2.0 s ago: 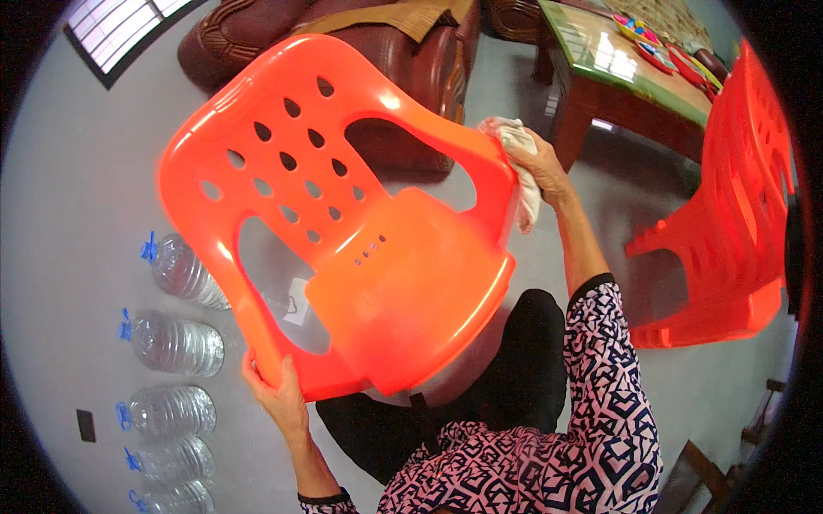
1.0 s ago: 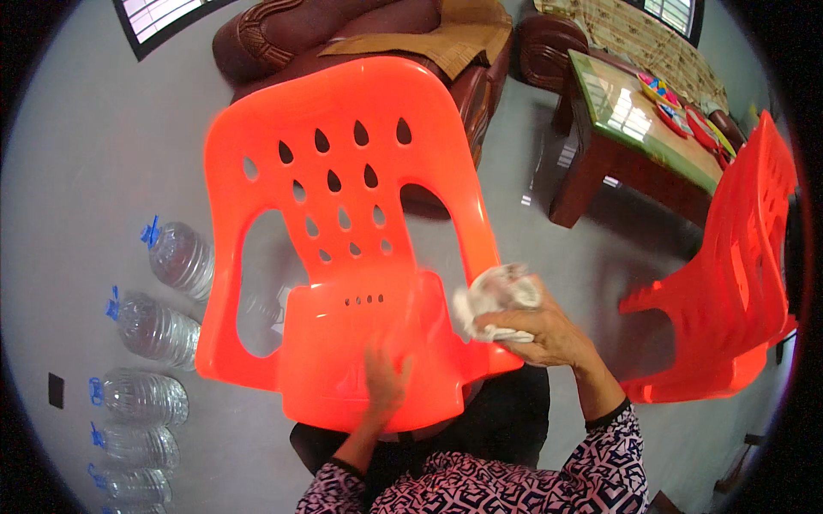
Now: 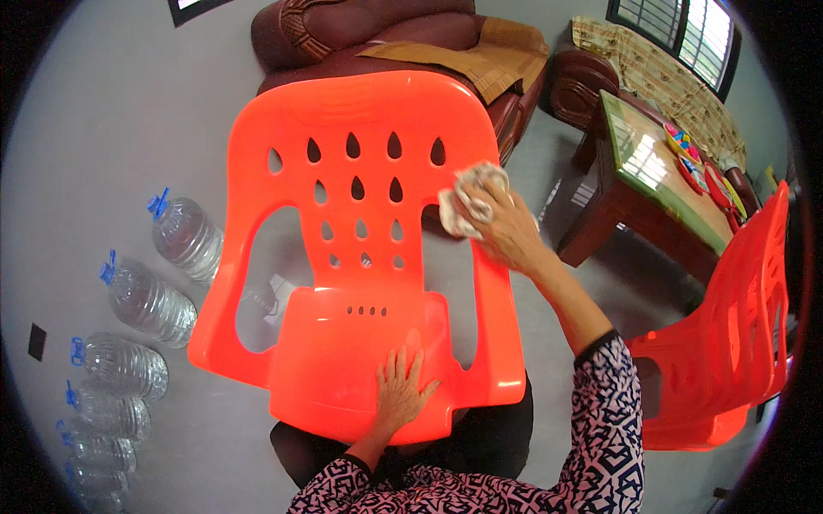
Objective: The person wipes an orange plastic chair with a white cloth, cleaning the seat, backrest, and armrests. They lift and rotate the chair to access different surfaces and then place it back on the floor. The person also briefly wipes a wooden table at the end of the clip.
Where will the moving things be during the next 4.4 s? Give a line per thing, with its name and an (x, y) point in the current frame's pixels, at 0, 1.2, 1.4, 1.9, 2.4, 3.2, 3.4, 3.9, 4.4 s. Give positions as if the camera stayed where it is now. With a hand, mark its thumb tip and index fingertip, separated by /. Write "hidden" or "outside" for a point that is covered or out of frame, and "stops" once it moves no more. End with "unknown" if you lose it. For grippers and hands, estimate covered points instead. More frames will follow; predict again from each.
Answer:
white cloth: (473, 199) (473, 136) (459, 122) (361, 148) (448, 161) (379, 197) (374, 117) (358, 234) (380, 153)
left hand: (437, 384)/(418, 353) (445, 384)/(424, 352) (445, 385)/(424, 352) (447, 384)/(425, 351) (445, 383)/(423, 351) (452, 380)/(429, 346) stops
right hand: (479, 233)/(461, 205) (478, 156)/(455, 125) (454, 141)/(435, 107) (367, 167)/(342, 139) (450, 170)/(430, 135) (383, 201)/(359, 182) (375, 127)/(360, 99) (364, 248)/(346, 228) (398, 166)/(368, 137)

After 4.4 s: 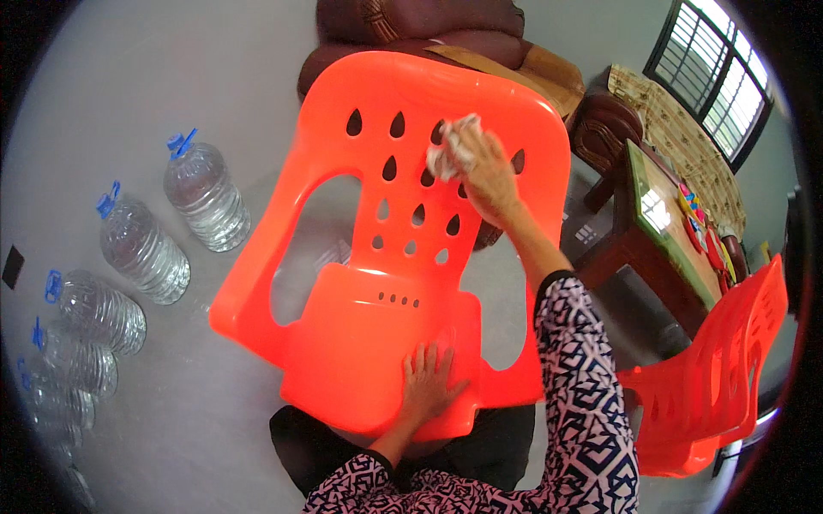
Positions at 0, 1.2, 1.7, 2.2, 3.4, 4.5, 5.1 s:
white cloth: (455, 148) (445, 91) (384, 195) (389, 192) (372, 198) (463, 81) (349, 103)
left hand: (468, 382)/(449, 347) (405, 356)/(393, 329) stops
right hand: (466, 164)/(451, 130) (453, 109)/(438, 74) (377, 213)/(370, 187) (405, 206)/(382, 189) (391, 210)/(376, 194) (452, 74)/(450, 56) (349, 132)/(337, 98)

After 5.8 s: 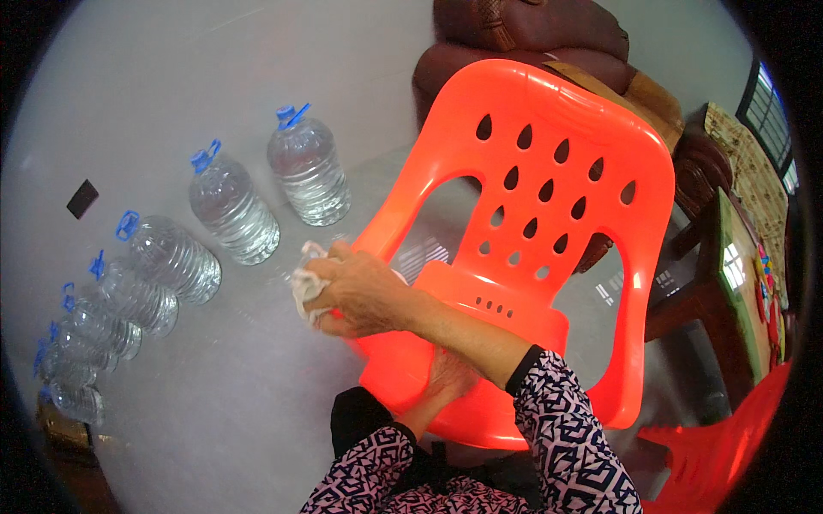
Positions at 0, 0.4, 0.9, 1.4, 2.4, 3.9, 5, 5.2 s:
white cloth: (312, 283) (395, 205) (424, 203) (477, 233) (480, 342) (498, 296) (455, 322) (439, 349)
left hand: (485, 365)/(479, 340) (490, 366)/(483, 336) (490, 366)/(483, 337) (487, 365)/(479, 335) (475, 345)/(457, 324) (443, 385)/(434, 365) (446, 379)/(436, 361) (438, 382)/(433, 371)
right hand: (328, 316)/(312, 311) (385, 222)/(382, 210) (401, 221)/(423, 189) (471, 239)/(482, 206) (468, 360)/(460, 336) (489, 310)/(490, 291) (452, 342)/(442, 323) (435, 367)/(424, 349)

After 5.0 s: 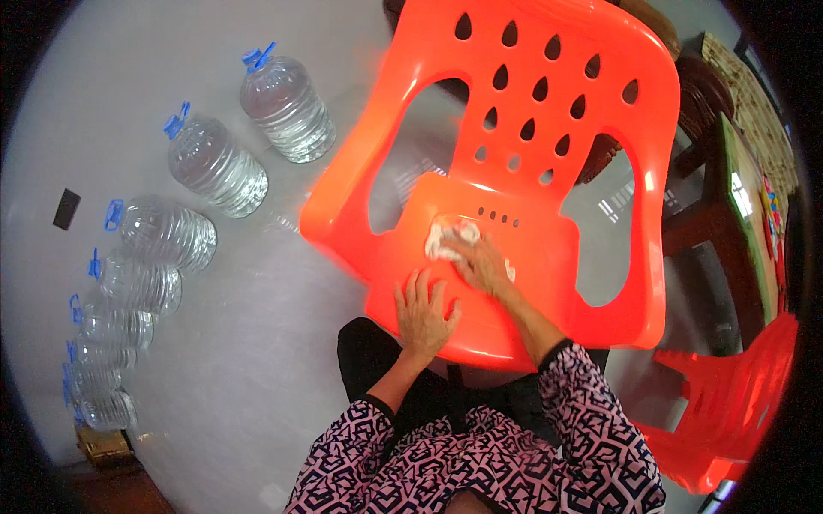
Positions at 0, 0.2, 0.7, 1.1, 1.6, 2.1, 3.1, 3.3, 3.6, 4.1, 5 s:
white cloth: (455, 239) (442, 270) (426, 192) (463, 304) (472, 217) (503, 327) (510, 317) (511, 296) (494, 255) (412, 311) (410, 294)
left hand: (454, 302)/(440, 283) (446, 305)/(439, 295) (450, 309)/(441, 298) (463, 328)/(436, 296) (452, 324)/(443, 304) (447, 323)/(450, 309) (447, 324)/(449, 312) (448, 324)/(450, 313) (440, 320)/(435, 303) (365, 288)/(356, 276) (366, 292)/(373, 286)
right hand: (456, 261)/(442, 242) (441, 290)/(427, 272) (425, 212)/(414, 190) (435, 328)/(430, 320) (471, 239)/(462, 215) (502, 344)/(494, 320) (508, 336)/(509, 306) (504, 318)/(504, 291) (491, 280)/(485, 257) (413, 330)/(398, 314) (414, 315)/(399, 297)

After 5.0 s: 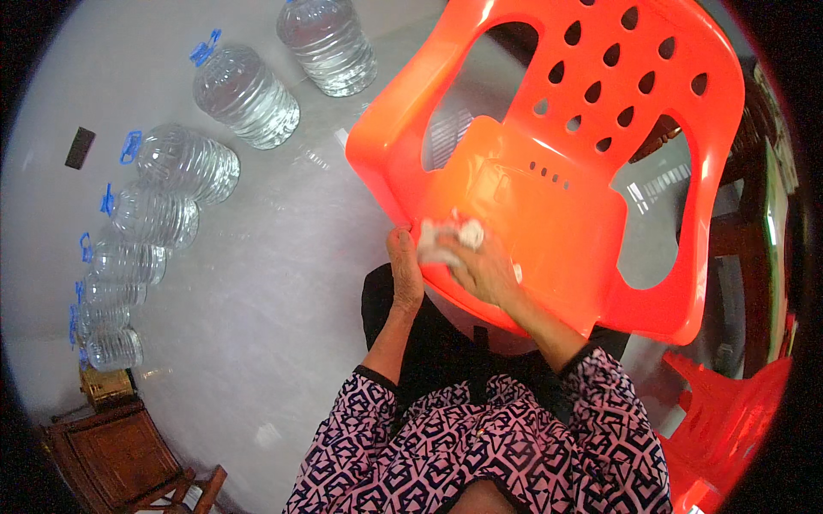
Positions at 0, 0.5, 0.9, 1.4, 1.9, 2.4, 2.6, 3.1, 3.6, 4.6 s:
white cloth: (451, 240) (471, 210) (637, 359) (689, 296) (698, 195) (689, 206) (692, 150) (701, 89) (698, 237) (695, 305)
left hand: (402, 232)/(410, 227) (436, 239)/(411, 224) (482, 243)/(478, 231) (500, 252)/(493, 241) (533, 270)/(526, 244) (550, 292)/(553, 247) (550, 296)/(551, 249) (552, 297)/(553, 251) (554, 295)/(554, 247) (547, 293)/(551, 245)
right hand: (452, 264)/(439, 242) (472, 236)/(464, 208) (632, 368)/(653, 339) (678, 328)/(696, 289) (697, 208)/(709, 190) (686, 223)/(696, 197) (683, 166)/(698, 145) (690, 100)/(683, 86) (690, 255)/(695, 231) (684, 319)/(700, 292)

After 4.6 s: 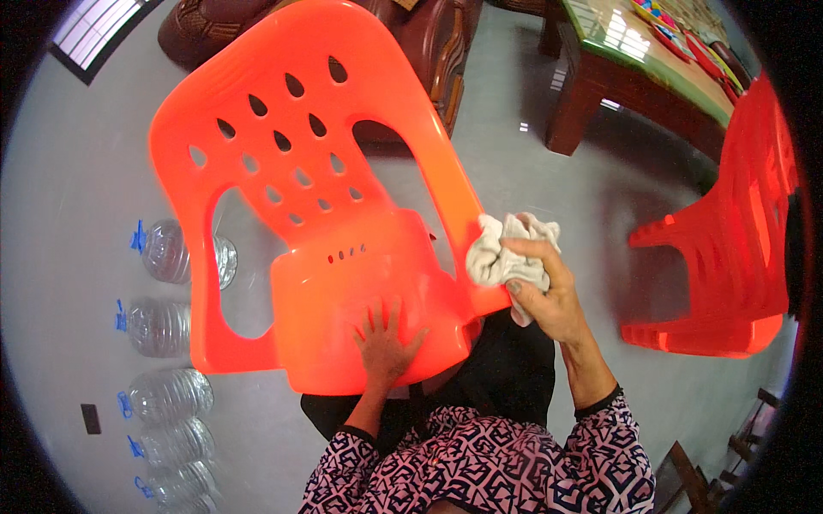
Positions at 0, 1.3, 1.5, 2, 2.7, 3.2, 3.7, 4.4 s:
orange plastic armchair: (333, 224) (325, 225) (325, 217) (345, 223) (351, 220) (346, 213) (352, 214) (352, 219)
white cloth: (511, 257) (498, 232) (509, 169) (554, 99) (309, 110) (226, 142) (300, 153) (209, 92)
left hand: (424, 333)/(394, 299) (206, 331)/(214, 324) (223, 335)/(228, 329) (261, 336)/(235, 321) (283, 325)/(256, 292) (281, 320)/(246, 284) (281, 317)/(251, 286) (282, 324)/(254, 294)
right hand: (508, 282)/(505, 240) (498, 246)/(495, 205) (509, 186)/(504, 149) (542, 112)/(544, 84) (312, 132)/(295, 102) (245, 157)/(226, 129) (300, 171)/(296, 142) (223, 108)/(198, 94)

